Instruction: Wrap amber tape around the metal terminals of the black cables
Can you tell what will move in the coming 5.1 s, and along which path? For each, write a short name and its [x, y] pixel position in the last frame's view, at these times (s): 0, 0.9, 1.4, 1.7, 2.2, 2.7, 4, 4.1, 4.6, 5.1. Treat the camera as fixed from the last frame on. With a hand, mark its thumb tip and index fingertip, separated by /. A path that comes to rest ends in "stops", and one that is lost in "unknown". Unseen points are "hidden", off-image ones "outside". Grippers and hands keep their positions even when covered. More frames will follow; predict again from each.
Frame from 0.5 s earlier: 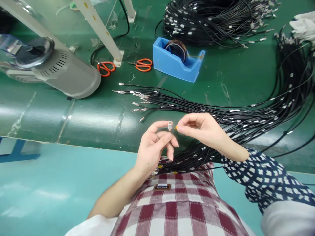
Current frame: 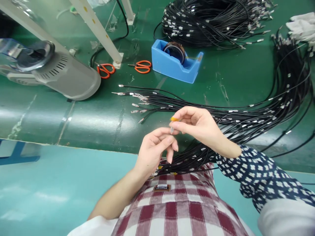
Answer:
orange-handled scissors: [141, 66] [141, 66] [141, 66] [141, 66] [141, 66] [135, 66] [228, 167] [227, 168] [226, 170] [227, 178]
black cable with metal terminal: [172, 130] [173, 132] [178, 134] [181, 134] [175, 130] [171, 133] [197, 164] [197, 164] [196, 165] [196, 170]
piece of amber tape: [174, 119] [174, 118] [182, 121] [186, 119] [176, 116] hidden hidden hidden hidden hidden
left hand: [174, 136]/[176, 135] [171, 133]/[175, 135] [179, 138]/[178, 137] [182, 138]/[179, 135] [175, 131]/[174, 135] [171, 132]/[170, 137] [193, 164]/[196, 164] [192, 165]/[197, 165] [191, 165]/[196, 167] [190, 171]/[196, 173]
right hand: [172, 125]/[175, 121] [170, 126]/[173, 121] [179, 131]/[181, 123] [183, 130]/[186, 122] [174, 123]/[174, 116] [133, 68]/[134, 62] [230, 166]/[221, 155] [232, 167]/[221, 156] [231, 169]/[221, 160] [226, 175]/[218, 170]

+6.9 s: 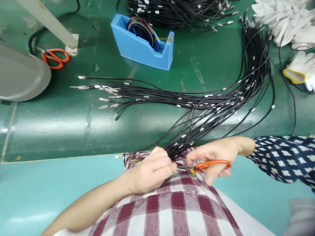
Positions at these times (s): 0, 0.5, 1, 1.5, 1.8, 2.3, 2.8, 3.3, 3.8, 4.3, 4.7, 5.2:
orange-handled scissors: [205, 166] [204, 166] [204, 167] [203, 170] [203, 171] [203, 171] [202, 172] [202, 172] [200, 172] [202, 169] [201, 171] [201, 172]
right hand: [219, 195]/[196, 174] [202, 168]/[193, 163] [203, 166]/[194, 161] [201, 164]/[193, 163] [200, 165]/[195, 164] [202, 166]/[195, 164] [200, 166]/[194, 163] [198, 166]/[197, 164] [202, 157]/[201, 164] [199, 165]/[195, 159] [198, 164]/[196, 162] [199, 162]/[197, 162]

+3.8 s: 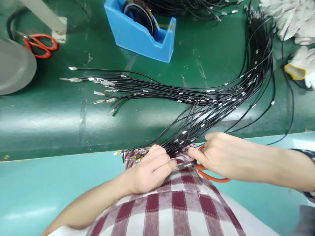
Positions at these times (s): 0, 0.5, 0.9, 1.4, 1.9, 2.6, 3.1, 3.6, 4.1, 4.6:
right hand: [204, 154]/[204, 161] [201, 162]/[197, 156] [200, 161]/[199, 159] [202, 159]/[199, 159] [204, 154]/[202, 162] [201, 158]/[200, 158] [205, 155]/[204, 163] [202, 163]/[199, 165] [200, 163]/[197, 159] [201, 161]/[202, 164]

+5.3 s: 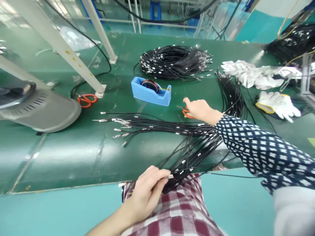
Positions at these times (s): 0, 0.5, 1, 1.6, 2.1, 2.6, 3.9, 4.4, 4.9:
orange-handled scissors: [187, 113] [184, 106] stops
black cable with metal terminal: [170, 176] [158, 161] [144, 147] [145, 151] [145, 151] [144, 150] [140, 150] [142, 151] [145, 150]
piece of amber tape: hidden hidden [156, 149] [145, 152] [145, 152] [144, 151] [140, 152] [143, 152] [145, 151]
left hand: [163, 180]/[171, 175] [152, 164]/[158, 161] [148, 151]/[149, 152] [146, 153]/[149, 144] [146, 154]/[149, 144] [146, 154]/[149, 144] [140, 151]/[139, 153] [147, 155]/[141, 155] [146, 153]/[147, 159]
right hand: [186, 115]/[186, 102] [186, 105]/[182, 96] [157, 151]/[159, 152] [145, 152]/[150, 154] [144, 151]/[149, 155] [143, 151]/[150, 152] [141, 153]/[143, 152] [143, 152]/[146, 154] [145, 150]/[147, 153]

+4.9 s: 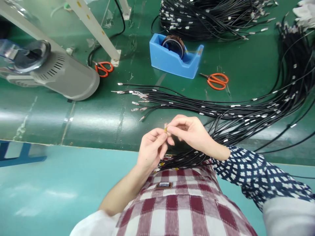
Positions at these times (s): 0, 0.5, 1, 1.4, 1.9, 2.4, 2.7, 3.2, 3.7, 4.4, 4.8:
black cable with metal terminal: [166, 128] [167, 132] [171, 139] [167, 130] [169, 141] hidden hidden hidden hidden hidden hidden
piece of amber tape: [166, 130] [167, 134] [171, 139] [168, 133] hidden hidden hidden hidden hidden hidden hidden
black cable with metal terminal: hidden hidden hidden hidden hidden hidden [151, 121] [183, 131] [181, 132] [182, 130] [179, 126]
left hand: [167, 131]/[167, 138] [172, 136]/[167, 139] [175, 142]/[175, 147] [170, 135]/[175, 141] [171, 139]/[171, 145] [156, 148]/[167, 141] [155, 125]/[162, 119] [192, 141]/[189, 148] [189, 140]/[189, 148] [189, 137]/[189, 147] [187, 134]/[187, 143]
right hand: [167, 129]/[168, 132] [168, 133]/[170, 135] [171, 141]/[172, 139] [170, 125]/[170, 130] [175, 129]/[169, 126] [191, 115]/[189, 113] [203, 136]/[199, 137] [189, 124]/[186, 128] [181, 129]/[184, 134] [182, 132]/[183, 135] [205, 45]/[202, 51]

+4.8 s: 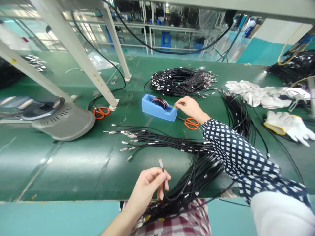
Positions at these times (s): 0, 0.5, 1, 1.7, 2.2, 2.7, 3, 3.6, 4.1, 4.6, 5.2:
black cable with metal terminal: [161, 165] [161, 163] [161, 164] [160, 166] [162, 169] [154, 163] [154, 159] [147, 161] [150, 162] [162, 164] [162, 164]
piece of amber tape: hidden hidden hidden hidden [176, 107] [171, 133] [166, 166] [163, 168] [167, 165] [163, 168] [162, 168]
left hand: [168, 172]/[169, 181] [166, 171]/[168, 180] [166, 172]/[168, 181] [166, 173]/[169, 180] [169, 177]/[169, 176] [162, 171]/[162, 169] [165, 165]/[163, 164] [161, 165]/[157, 170] [157, 165]/[157, 162] [165, 173]/[163, 158] [165, 173]/[164, 158]
right hand: [177, 104]/[176, 106] [172, 105]/[173, 106] [176, 108]/[180, 108] [177, 109]/[179, 110] [177, 108]/[179, 109] [171, 134]/[171, 137] [168, 163]/[167, 170] [169, 156]/[163, 156] [168, 164]/[169, 168] [164, 167]/[166, 169] [164, 167]/[167, 169]

